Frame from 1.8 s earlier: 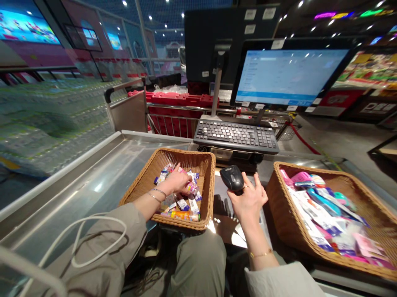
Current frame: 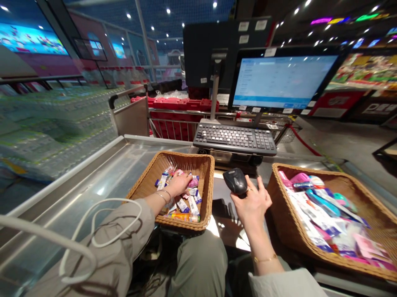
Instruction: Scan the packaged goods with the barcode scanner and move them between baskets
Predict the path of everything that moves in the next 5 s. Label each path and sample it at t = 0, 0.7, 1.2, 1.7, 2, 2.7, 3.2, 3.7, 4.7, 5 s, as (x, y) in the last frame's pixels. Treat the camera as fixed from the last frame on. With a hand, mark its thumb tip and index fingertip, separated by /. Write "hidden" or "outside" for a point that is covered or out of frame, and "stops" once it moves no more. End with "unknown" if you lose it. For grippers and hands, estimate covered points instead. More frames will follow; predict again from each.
black barcode scanner: (235, 181) (237, 181) (237, 181) (235, 181) (234, 180) (230, 181) (234, 180) (231, 182) (235, 183) (247, 181)
small pink bottle: (192, 182) (195, 185) (195, 184) (196, 184) (195, 173) (203, 162) (221, 160) (220, 161) (223, 163) (230, 164)
left hand: (189, 194)/(190, 182) (193, 193)/(195, 181) (193, 184)/(194, 178) (193, 187)/(191, 183) (191, 176)/(193, 172) (198, 167)/(201, 159) (216, 166)/(217, 156) (213, 167)/(216, 157) (216, 169)/(218, 159) (223, 170)/(225, 160)
right hand: (235, 191)/(237, 185) (237, 191)/(239, 185) (238, 192)/(240, 185) (236, 191)/(238, 184) (235, 191)/(236, 185) (233, 191)/(233, 186) (234, 190)/(236, 185) (234, 192)/(235, 191) (238, 194)/(238, 186) (247, 192)/(250, 186)

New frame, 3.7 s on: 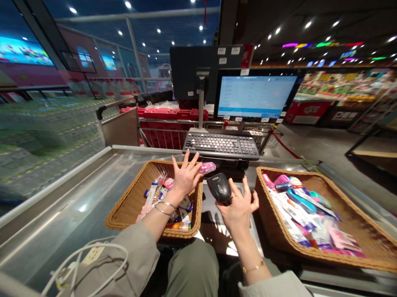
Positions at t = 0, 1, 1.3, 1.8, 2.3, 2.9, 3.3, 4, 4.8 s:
black barcode scanner: (219, 187) (222, 188) (232, 186) (272, 186) (319, 196) (342, 201) (328, 199) (282, 188) (231, 183)
small pink bottle: (207, 167) (210, 169) (215, 170) (243, 172) (275, 179) (286, 175) (273, 179) (271, 179) (268, 180)
left hand: (201, 174)/(204, 164) (205, 175)/(206, 166) (210, 176)/(212, 166) (241, 178)/(241, 166) (271, 184)/(272, 172) (284, 180)/(284, 172) (279, 180)/(278, 168) unknown
right hand: (222, 197)/(222, 196) (225, 199)/(225, 191) (233, 196)/(236, 190) (266, 193)/(277, 185) (309, 200)/(325, 197) (332, 206)/(347, 204) (320, 204)/(329, 202) (277, 195)/(284, 191) (231, 193)/(233, 191)

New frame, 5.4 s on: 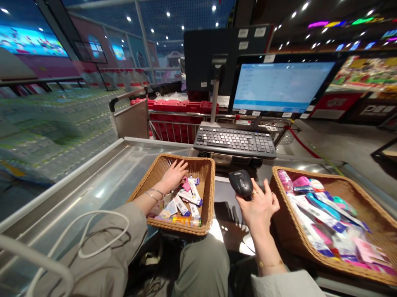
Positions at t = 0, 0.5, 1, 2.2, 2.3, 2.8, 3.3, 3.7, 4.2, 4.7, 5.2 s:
flat pink packet: (185, 184) (185, 184) (185, 184) (187, 184) (186, 183) (190, 176) (202, 168) (216, 166) (229, 170) (231, 170) (233, 171)
left hand: (184, 180)/(188, 173) (176, 180)/(177, 174) unknown

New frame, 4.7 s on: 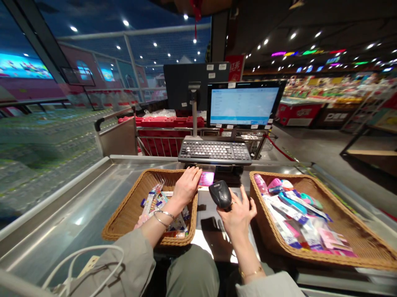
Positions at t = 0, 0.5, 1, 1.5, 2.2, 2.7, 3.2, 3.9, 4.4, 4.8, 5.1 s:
black barcode scanner: (220, 195) (223, 194) (237, 193) (268, 195) (324, 203) (377, 223) outside (319, 206) (257, 191) (232, 189) (227, 188)
flat pink packet: (207, 178) (208, 179) (217, 180) (234, 181) (273, 185) (301, 199) (327, 221) (334, 231) (339, 238) stops
left hand: (203, 183)/(202, 171) (203, 184)/(204, 170) (210, 185)/(212, 170) (227, 187)/(230, 171) (263, 189)/(269, 173) (297, 203)/(299, 185) (324, 217)/(323, 195) (282, 209)/(276, 182) (225, 199)/(224, 178) (186, 194)/(187, 179) (178, 194)/(185, 185)
right hand: (222, 203)/(222, 198) (225, 203)/(227, 194) (236, 200)/(243, 192) (262, 203)/(274, 195) (312, 208)/(326, 205) (353, 225)/(370, 228) (374, 234)/(388, 243) (308, 211)/(324, 208) (253, 199)/(261, 190) (231, 198)/(237, 187) (226, 198)/(230, 188)

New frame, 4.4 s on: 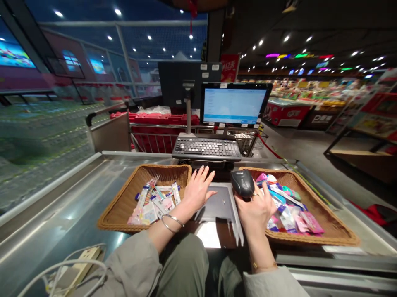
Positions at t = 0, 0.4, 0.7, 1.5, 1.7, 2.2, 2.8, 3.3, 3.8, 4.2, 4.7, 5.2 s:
black barcode scanner: (243, 183) (221, 182) (217, 182) (211, 185) (211, 185) (210, 185) (209, 187) stops
slim white and blue package: (176, 194) (176, 194) (176, 194) (176, 194) (176, 194) (175, 197) (170, 180) (180, 171) (194, 170) (198, 171) stops
left hand: (215, 191)/(214, 172) (179, 188)/(181, 174) (171, 188)/(178, 179) (177, 194)/(180, 196) (178, 194)/(180, 196) (174, 192)/(173, 195) (161, 181)/(169, 175) (170, 175)/(176, 167) (183, 174)/(189, 167) (188, 175)/(192, 167) stops
right hand: (238, 190)/(246, 182) (220, 190)/(226, 180) (216, 190)/(219, 182) (211, 192)/(213, 186) (210, 192)/(213, 186) (210, 193)/(212, 186) (209, 195)/(211, 188) (210, 196)/(211, 189) (210, 196)/(211, 188) (211, 197)/(212, 189) stops

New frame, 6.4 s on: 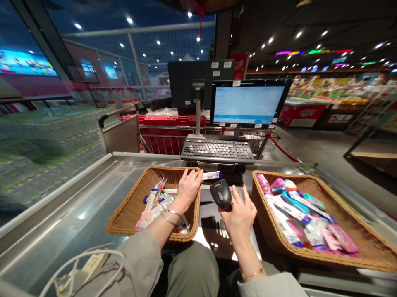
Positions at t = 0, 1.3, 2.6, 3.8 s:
black barcode scanner: (221, 194) (272, 198) (324, 204) (238, 193)
slim white and blue package: (212, 175) (254, 174) hidden hidden
left hand: (201, 179)/(204, 171) (241, 176)/(243, 168) (283, 178)/(289, 170) (181, 185)/(185, 175)
right hand: (224, 203)/(226, 192) (270, 205)/(281, 200) (315, 209)/(327, 210) (239, 201)/(242, 201)

